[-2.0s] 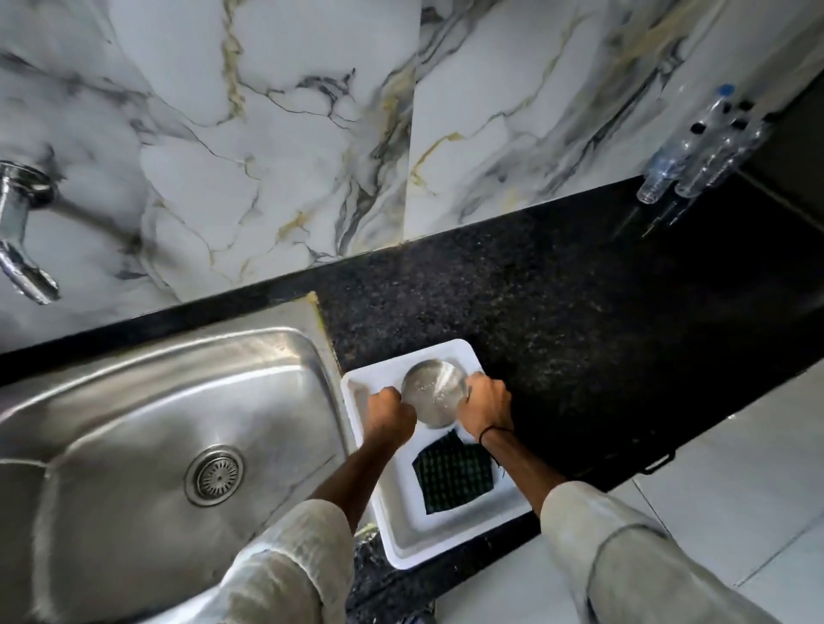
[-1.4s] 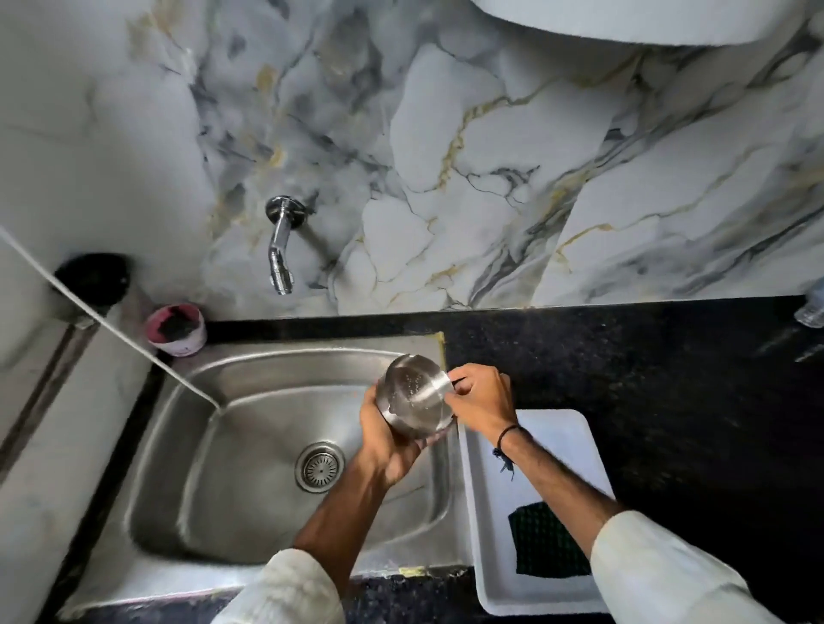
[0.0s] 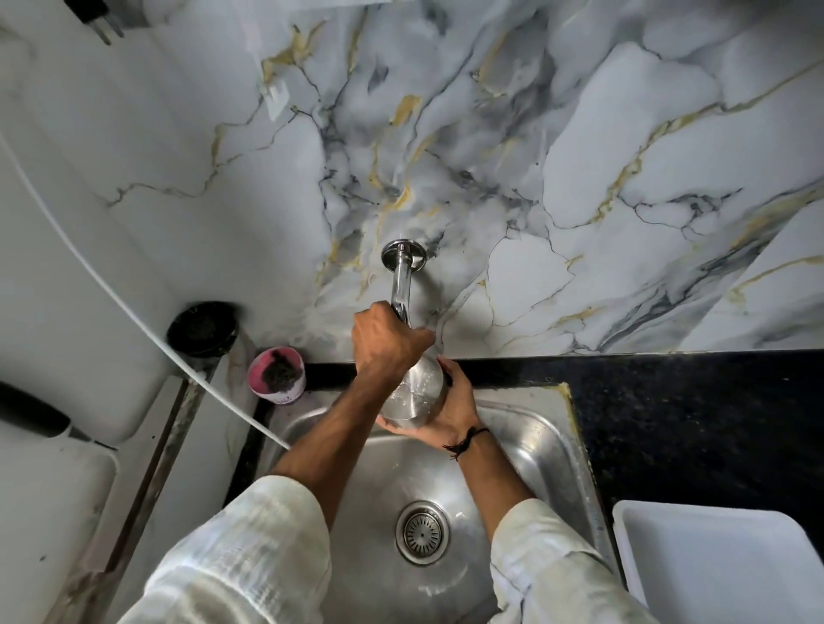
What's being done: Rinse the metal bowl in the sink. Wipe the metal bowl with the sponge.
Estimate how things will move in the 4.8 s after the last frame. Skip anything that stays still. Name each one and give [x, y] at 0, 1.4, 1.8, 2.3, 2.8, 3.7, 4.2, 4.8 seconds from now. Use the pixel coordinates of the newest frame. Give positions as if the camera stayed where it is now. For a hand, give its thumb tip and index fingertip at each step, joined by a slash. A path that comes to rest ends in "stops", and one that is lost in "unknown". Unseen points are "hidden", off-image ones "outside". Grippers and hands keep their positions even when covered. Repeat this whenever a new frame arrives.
small steel bowl: [412, 390] [409, 401] [442, 428] [521, 496] [538, 561] [554, 583] [509, 555] [500, 549]
dark green checked sponge cloth: outside outside outside outside outside [561, 526] [510, 539] [504, 520]
left hand: [426, 337]/[404, 341] [410, 337]/[400, 335] [403, 330]/[393, 350] [522, 473]/[509, 480] [591, 594]/[525, 523] [529, 504]/[565, 541] [483, 485]/[532, 513] [469, 470]/[519, 504]
right hand: [425, 356]/[388, 365] [412, 352]/[408, 383] [447, 376]/[439, 407] [554, 405]/[524, 446] [684, 571]/[669, 563] [553, 540]/[557, 517] [506, 519]/[502, 494] [504, 520]/[490, 485]

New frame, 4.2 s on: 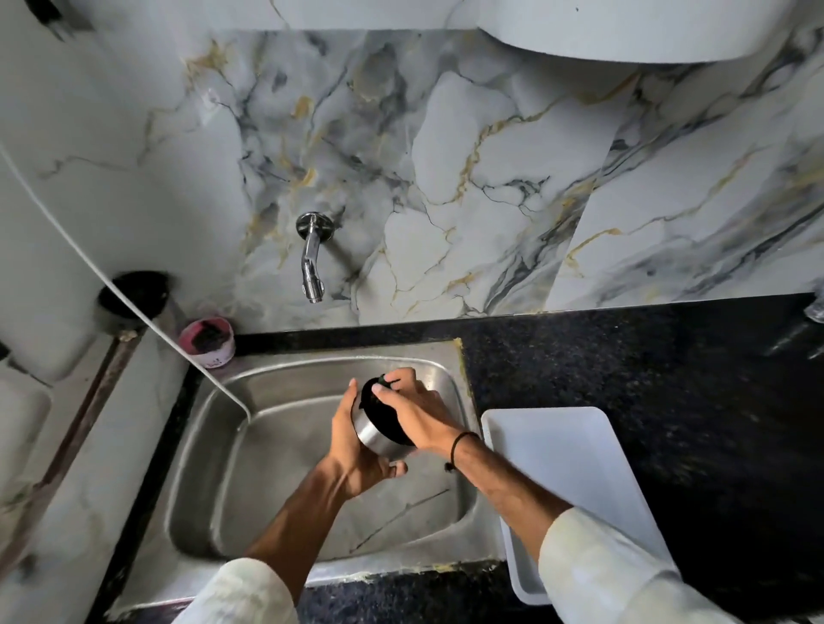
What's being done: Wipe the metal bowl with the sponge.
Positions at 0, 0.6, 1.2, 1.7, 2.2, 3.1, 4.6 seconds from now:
small steel bowl: [382, 421] [373, 413] [376, 407] [375, 417] [371, 399] [391, 384] [385, 424]
dark green checked sponge cloth: [382, 408] [379, 397] [375, 380] [389, 415] [400, 377] [417, 400] [407, 414]
left hand: [366, 378]/[408, 404] [355, 367]/[395, 392] [357, 363]/[397, 382] [365, 368]/[405, 390] [370, 364]/[381, 397] [358, 365]/[368, 389] [366, 405]/[393, 400]
right hand: [374, 385]/[382, 386] [374, 389]/[373, 380] [394, 354]/[365, 374] [386, 359]/[363, 400] [384, 382]/[386, 367] [436, 360]/[400, 380] [410, 427]/[402, 401]

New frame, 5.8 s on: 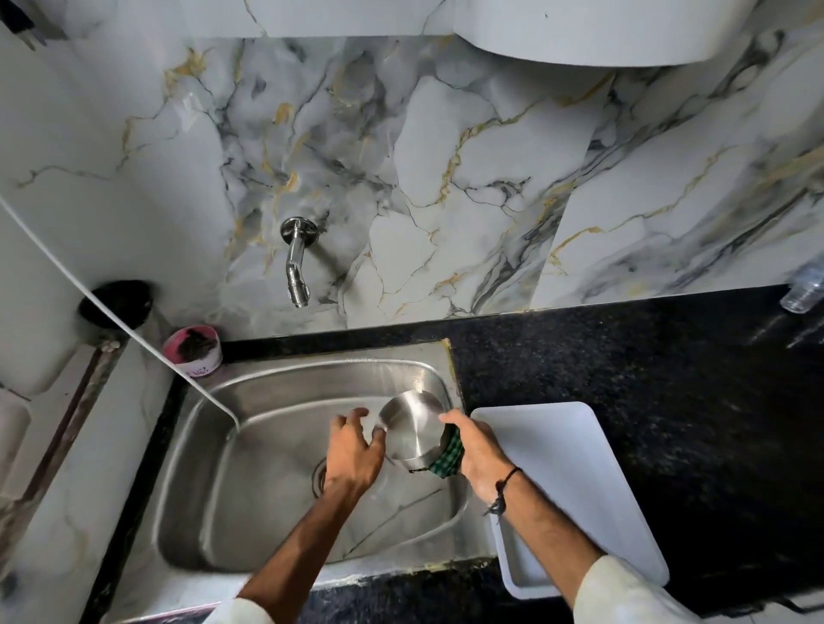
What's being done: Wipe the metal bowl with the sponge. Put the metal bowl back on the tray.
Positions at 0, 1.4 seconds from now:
small steel bowl: [413, 428] [549, 448]
dark green checked sponge cloth: [445, 454] [565, 538]
left hand: [376, 423]/[372, 421] [546, 529]/[533, 526]
right hand: [435, 421]/[433, 427] [576, 529]/[578, 507]

